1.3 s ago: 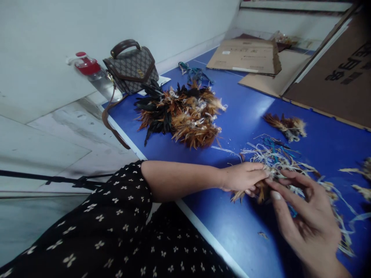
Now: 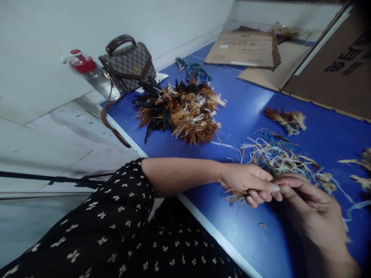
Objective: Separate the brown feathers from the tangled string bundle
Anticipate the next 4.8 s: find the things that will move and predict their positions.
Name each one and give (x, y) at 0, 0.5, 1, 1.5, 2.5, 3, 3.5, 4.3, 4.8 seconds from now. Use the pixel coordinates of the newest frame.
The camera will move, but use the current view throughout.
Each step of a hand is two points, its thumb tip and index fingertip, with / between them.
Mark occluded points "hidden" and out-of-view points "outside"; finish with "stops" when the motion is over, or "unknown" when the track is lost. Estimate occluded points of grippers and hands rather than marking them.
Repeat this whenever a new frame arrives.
small brown feather bunch: (254, 192) (256, 183) (266, 176) (290, 190) (302, 189) (308, 204) (368, 231) (296, 211) (291, 205)
left hand: (292, 205)/(277, 199) (294, 183)/(275, 185) (289, 167)/(283, 173) (351, 193)/(308, 186) (356, 166)/(319, 174) (361, 194)/(334, 197) outside (303, 211)/(291, 214) (312, 203)/(306, 210)
right hand: (277, 184)/(276, 184) (276, 183)/(277, 165) (284, 180)/(284, 164) (299, 194)/(277, 197) outside unknown

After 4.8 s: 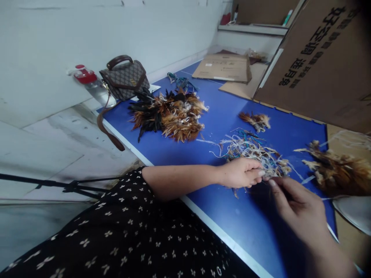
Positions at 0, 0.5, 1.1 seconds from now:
small brown feather bunch: (253, 179) (265, 186) (250, 179)
left hand: (266, 175)/(262, 181) (262, 190)/(264, 192) (269, 174)/(267, 177)

